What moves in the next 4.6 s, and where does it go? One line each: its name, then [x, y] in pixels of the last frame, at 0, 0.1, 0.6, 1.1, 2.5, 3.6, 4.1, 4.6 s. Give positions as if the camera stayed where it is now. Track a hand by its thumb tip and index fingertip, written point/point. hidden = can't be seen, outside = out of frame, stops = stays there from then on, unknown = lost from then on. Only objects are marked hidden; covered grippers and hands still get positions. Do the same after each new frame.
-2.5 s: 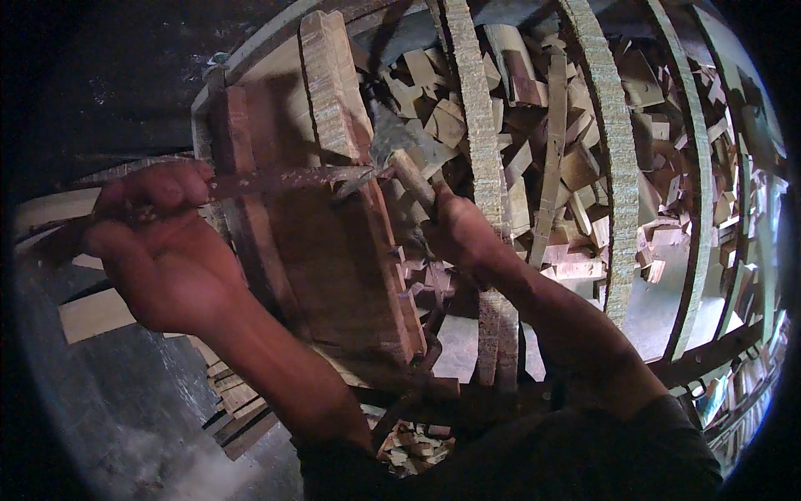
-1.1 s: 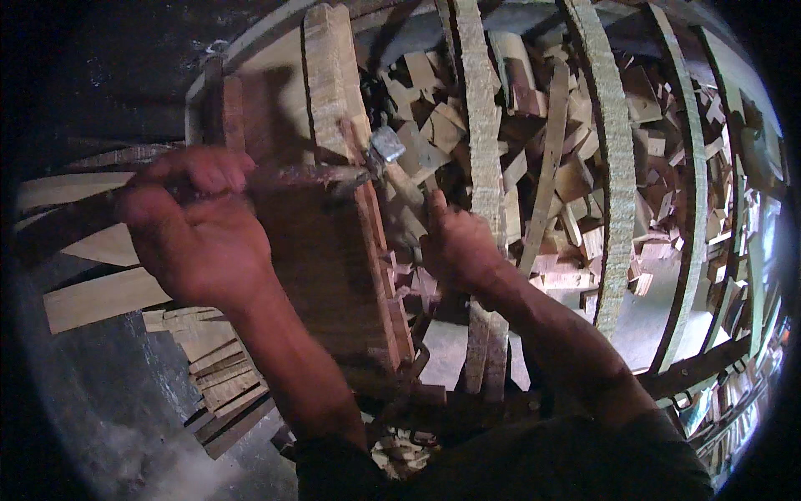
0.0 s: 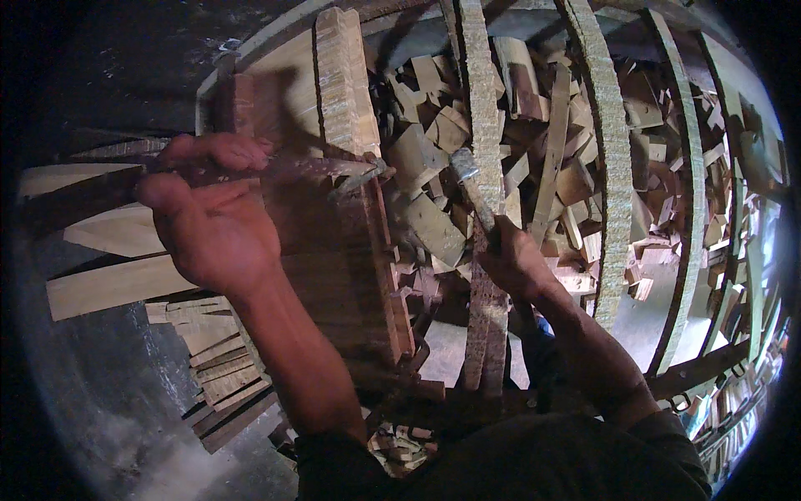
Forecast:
hatchet with wooden handle: [478, 200] [477, 198] [416, 174] [400, 176] [496, 269] [552, 403] [555, 421] [514, 457]
long rusty metal bar clamp: [206, 170] [207, 169] [225, 171] [226, 173] [264, 183] stops
long rusty metal bar clamp: hidden hidden hidden hidden hidden [196, 423] [232, 410] [276, 461]
left hand: [138, 207]/[198, 143] [135, 209]/[199, 139] [144, 204]/[225, 155] [143, 209]/[219, 162] [380, 239]/[346, 227] [407, 444]/[393, 430] [336, 460]/[326, 445] [303, 496]/[321, 475]
right hand: [483, 254]/[490, 219] [489, 253]/[498, 219] [427, 227]/[442, 203] [432, 228]/[437, 206] [505, 319]/[513, 292] [539, 434]/[544, 414] [538, 442]/[547, 435] [500, 470]/[509, 466]

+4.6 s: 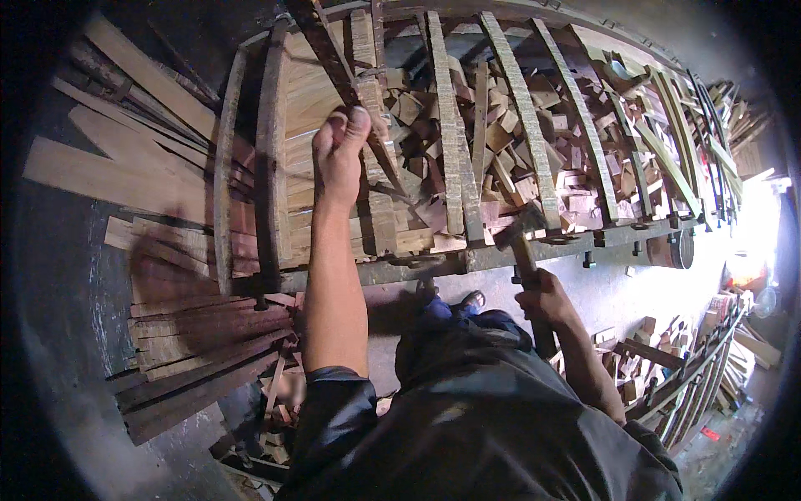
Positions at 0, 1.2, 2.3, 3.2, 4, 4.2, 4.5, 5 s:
hatchet with wooden handle: [527, 266] [420, 218] [414, 224] [435, 263] [494, 351] [499, 377] hidden hidden
long rusty metal bar clamp: [344, 81] [363, 48] [340, 57] [329, 52] stops
left hand: [358, 111]/[373, 115] [369, 97]/[386, 127] [358, 94]/[386, 125] [349, 121]/[356, 123] [372, 172]/[341, 134] [392, 146]/[369, 120] [392, 152]/[377, 127] [333, 213]/[327, 198]
right hand: [521, 296]/[527, 290] [398, 243]/[422, 237] [391, 246]/[413, 242] [407, 284]/[424, 276] [483, 352]/[483, 349] [503, 373]/[500, 368] [509, 391]/[506, 386] [468, 399]/[466, 395]

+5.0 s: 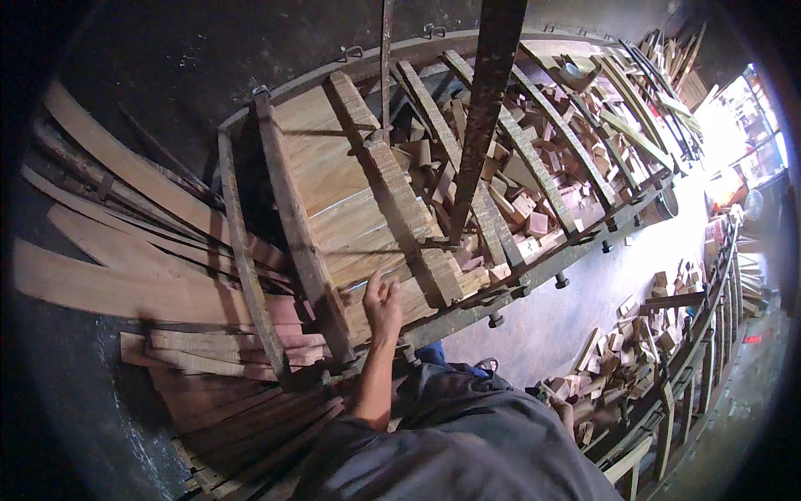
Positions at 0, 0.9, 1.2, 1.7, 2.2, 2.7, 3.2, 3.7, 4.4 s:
hatchet with wooden handle: hidden hidden hidden hidden [526, 430] [585, 437] [625, 435] [608, 439] hidden
left hand: [399, 281]/[383, 268] [456, 404]/[449, 388] [462, 336]/[442, 310] [470, 207]/[456, 197] [434, 194]/[422, 190] [472, 223]/[439, 192] [544, 379]/[545, 345] [565, 395]/[569, 373] [523, 381]/[522, 361]
right hand: [551, 402]/[547, 399] [540, 410]/[536, 409] [538, 411]/[535, 410] [528, 424]/[524, 423] [520, 430]/[515, 429] [581, 432]/[578, 432] [631, 429]/[628, 428] [617, 438]/[616, 437] [600, 448]/[601, 453]

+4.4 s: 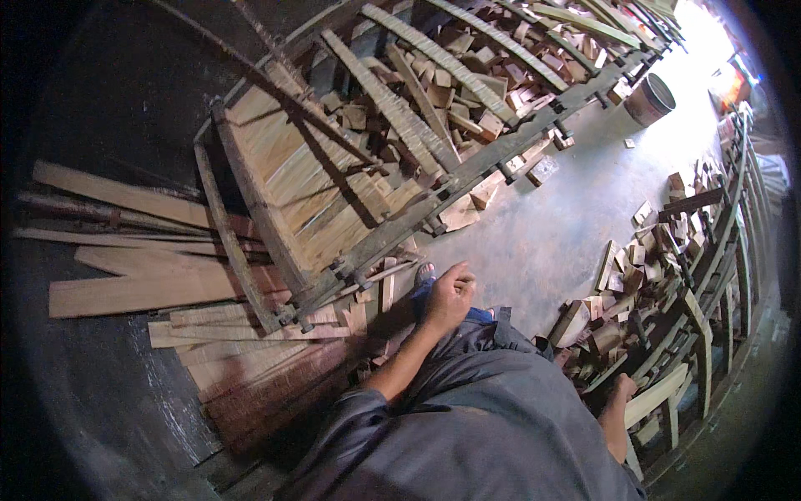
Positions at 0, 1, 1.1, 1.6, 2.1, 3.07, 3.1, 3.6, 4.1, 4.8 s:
dark hex-head bolt: [362, 282] [373, 289] [375, 290] [367, 286] [370, 293] [373, 293] [374, 293] [379, 295] [375, 296] [372, 293]
dark hex-head bolt: [437, 227] [437, 227] [437, 227] [441, 230] [445, 236] [448, 233] stops
left hand: [470, 287]/[467, 265] [386, 290]/[380, 293] [387, 291]/[384, 293] [373, 293]/[378, 289] [365, 296]/[367, 294] [363, 298]/[376, 289] [362, 298]/[374, 289] [365, 302]/[376, 292] [367, 303]/[377, 290] [360, 296]/[370, 290]
right hand: [620, 379]/[623, 385] [553, 332]/[562, 316] [533, 324]/[542, 308] [460, 233]/[454, 242] [457, 234]/[449, 235] [461, 225]/[451, 226] [462, 225]/[452, 226] [462, 224]/[451, 226] [464, 230]/[453, 235] [458, 227]/[448, 233]

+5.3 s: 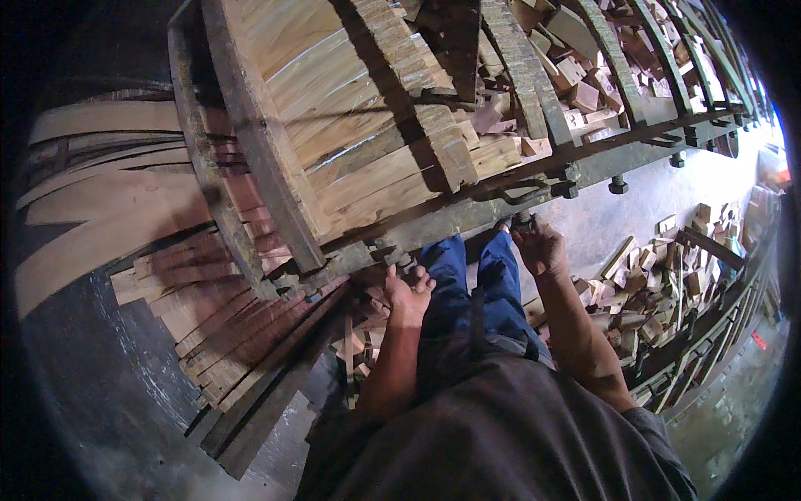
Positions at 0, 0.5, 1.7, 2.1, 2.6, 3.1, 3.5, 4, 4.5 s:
dark hex-head bolt: [405, 264] [402, 262] [370, 243] hidden hidden hidden hidden hidden hidden
dark hex-head bolt: [524, 222] [526, 225] [448, 175] hidden hidden hidden hidden hidden hidden
left hand: [389, 262]/[409, 257] [390, 261]/[410, 256] [400, 250]/[406, 257] [549, 251]/[530, 257] [679, 204]/[669, 207] [722, 116]/[717, 102] [708, 93]/[702, 96] [699, 94]/[689, 89] [750, 113]/[749, 99]
right hand: [548, 214]/[528, 212] [538, 217]/[524, 216] [564, 317]/[562, 312] [589, 324]/[586, 318] [618, 313]/[615, 307] [643, 287]/[640, 284] [657, 293]/[653, 290] [681, 274]/[677, 271] [700, 254]/[698, 254]

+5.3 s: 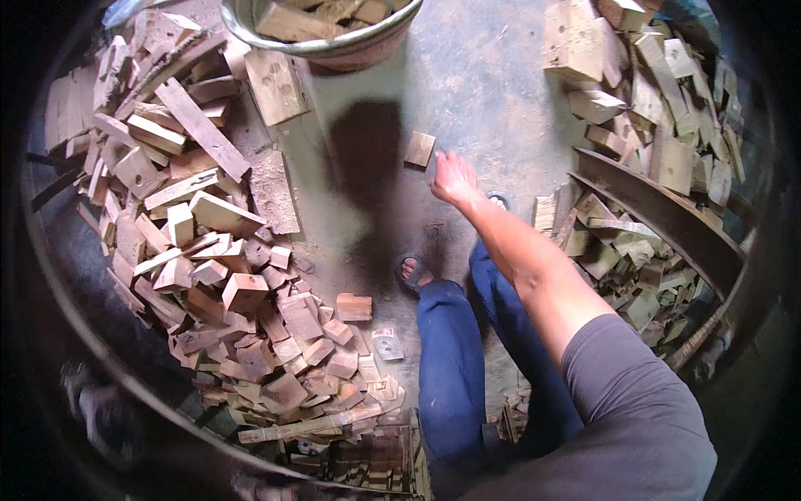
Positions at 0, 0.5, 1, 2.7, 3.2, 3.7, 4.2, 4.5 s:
small flat wooden block: [419, 149] [425, 146] [428, 283] outside outside outside outside hidden
left hand: [199, 484]/[163, 470] [186, 455]/[149, 434] outside/[158, 490] outside outside outside outside outside
right hand: [437, 182]/[442, 161] [436, 155]/[439, 147] [485, 273]/[498, 284] outside outside outside outside/[405, 500] outside

